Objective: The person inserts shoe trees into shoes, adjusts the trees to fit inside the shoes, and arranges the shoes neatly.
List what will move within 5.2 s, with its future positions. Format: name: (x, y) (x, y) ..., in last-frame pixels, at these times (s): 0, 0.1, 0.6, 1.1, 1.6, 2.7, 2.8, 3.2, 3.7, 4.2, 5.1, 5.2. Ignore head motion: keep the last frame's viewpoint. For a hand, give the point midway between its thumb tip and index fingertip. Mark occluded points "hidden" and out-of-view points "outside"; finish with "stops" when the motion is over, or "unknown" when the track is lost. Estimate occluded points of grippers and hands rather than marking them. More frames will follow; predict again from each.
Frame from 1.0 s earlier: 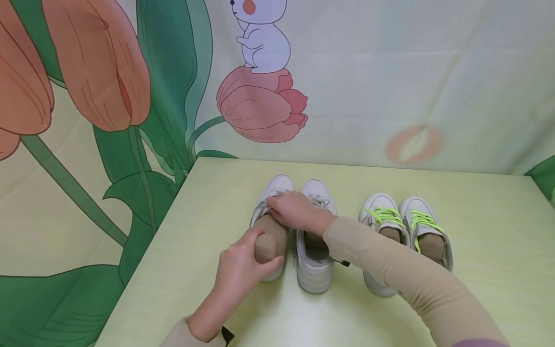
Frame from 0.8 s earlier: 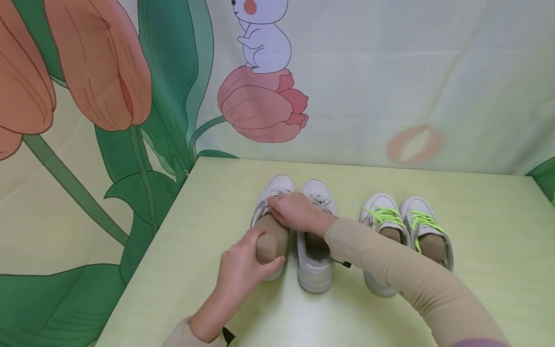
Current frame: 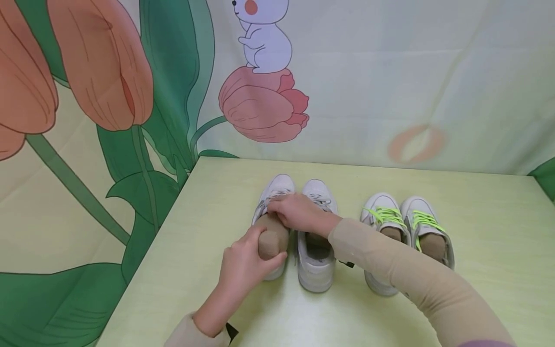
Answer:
left hand: (269, 232) (271, 232) (270, 232) (268, 232) (269, 233) (269, 227) (269, 226) (269, 226) (267, 226) (262, 225) (266, 221) (268, 219)

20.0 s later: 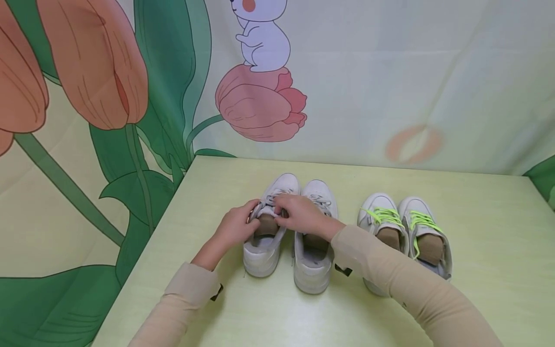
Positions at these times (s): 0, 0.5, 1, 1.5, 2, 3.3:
right hand: (270, 213) (267, 209) (288, 197) (297, 211) stops

